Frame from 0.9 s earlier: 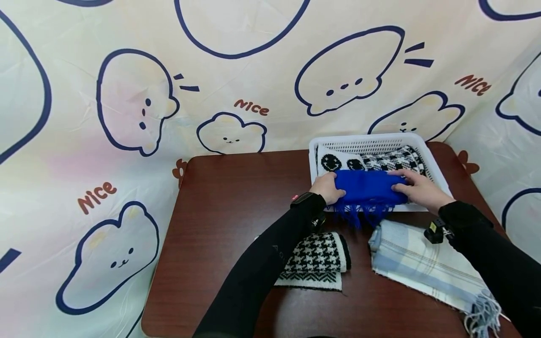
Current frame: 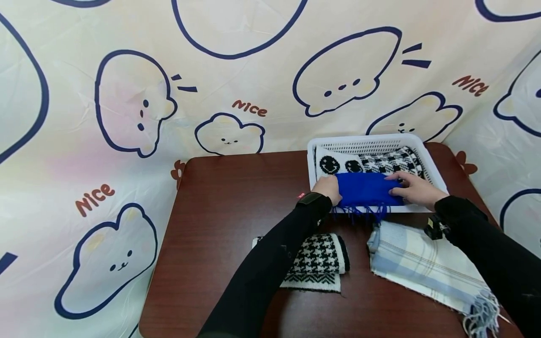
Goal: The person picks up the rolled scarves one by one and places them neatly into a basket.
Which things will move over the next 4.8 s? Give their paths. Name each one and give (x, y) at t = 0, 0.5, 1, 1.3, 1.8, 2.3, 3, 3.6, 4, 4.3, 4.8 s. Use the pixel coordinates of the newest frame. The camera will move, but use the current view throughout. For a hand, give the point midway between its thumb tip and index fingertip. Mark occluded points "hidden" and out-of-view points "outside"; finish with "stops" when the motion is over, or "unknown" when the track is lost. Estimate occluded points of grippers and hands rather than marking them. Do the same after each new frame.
left hand: (348, 196) (347, 192) (348, 194) (347, 191) (345, 192) (335, 176) (307, 175) (281, 180) (270, 191) (265, 204) (263, 219)
right hand: (397, 185) (396, 188) (396, 189) (396, 188) (401, 180) (402, 171) (374, 168) (360, 178) (353, 191) (347, 205) (347, 224)

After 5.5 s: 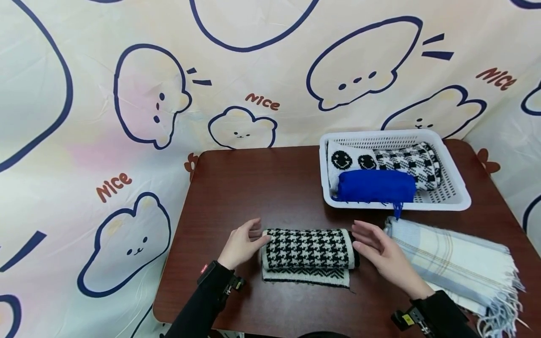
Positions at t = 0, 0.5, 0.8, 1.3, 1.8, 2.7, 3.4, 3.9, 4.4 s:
black and white houndstooth scarf: (309, 253) (309, 253) (309, 253) (309, 253) (308, 251) (306, 251) (303, 248) (303, 246) (303, 243)
left hand: (275, 228) (276, 234) (276, 236) (276, 237) (277, 239) (277, 239) (275, 235) stops
right hand: (363, 232) (366, 236) (366, 240) (365, 243) (360, 243) (353, 240) (350, 235) stops

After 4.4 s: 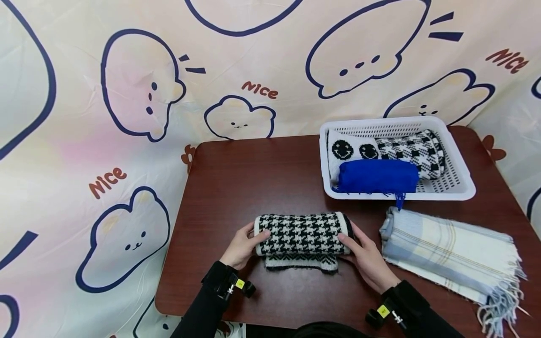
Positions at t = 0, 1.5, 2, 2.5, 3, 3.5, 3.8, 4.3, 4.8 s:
black and white houndstooth scarf: (303, 237) (323, 204) (340, 188) (356, 173) (366, 164) (377, 157) (382, 154) (384, 150) (384, 146)
left hand: (274, 225) (287, 189) (301, 174) (316, 160) (323, 151) (335, 144) (340, 141) (342, 138) (344, 136)
right hand: (352, 224) (380, 196) (397, 180) (416, 166) (422, 157) (434, 148) (440, 144) (443, 137) (436, 131)

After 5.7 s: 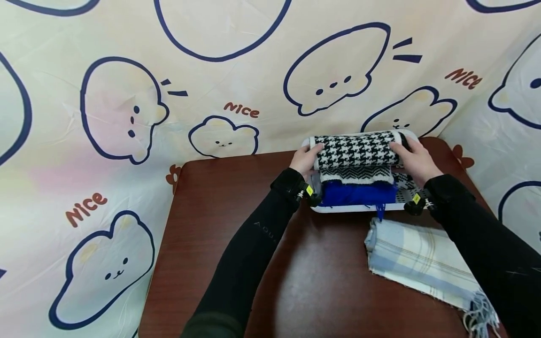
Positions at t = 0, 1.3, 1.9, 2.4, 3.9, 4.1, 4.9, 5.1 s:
left hand: (325, 144) (326, 145) (328, 146) (329, 149) (324, 142) (325, 143) (342, 177) (346, 183)
right hand: (401, 137) (398, 133) (399, 137) (401, 139) (405, 132) (406, 135) (426, 178) (431, 186)

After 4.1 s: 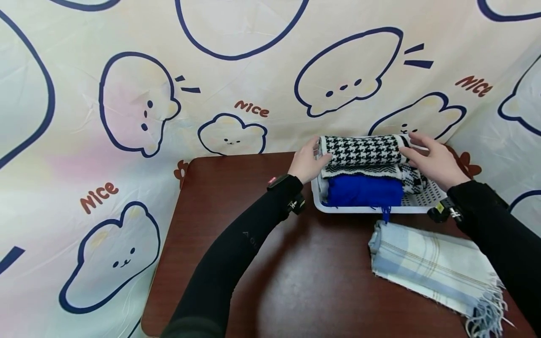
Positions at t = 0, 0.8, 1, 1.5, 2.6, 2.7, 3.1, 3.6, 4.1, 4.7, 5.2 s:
left hand: (334, 144) (350, 177) (354, 184) (365, 206) (377, 237) (378, 239) (378, 240) (377, 239) (378, 237) (380, 236) (385, 235)
right hand: (415, 138) (434, 181) (439, 190) (454, 209) (488, 238) (491, 240) (502, 243) (520, 254) (523, 260) (519, 270) (512, 268)

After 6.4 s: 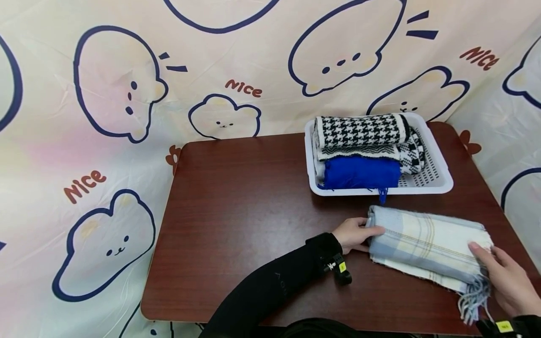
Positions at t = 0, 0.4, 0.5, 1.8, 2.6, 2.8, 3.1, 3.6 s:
light blue and cream plaid scarf: (429, 244) (426, 246) (426, 246) (428, 248) (420, 226) (413, 217) (402, 200) (385, 175)
left hand: (388, 225) (388, 228) (388, 228) (386, 230) (377, 208) (371, 201) (361, 188) (347, 168)

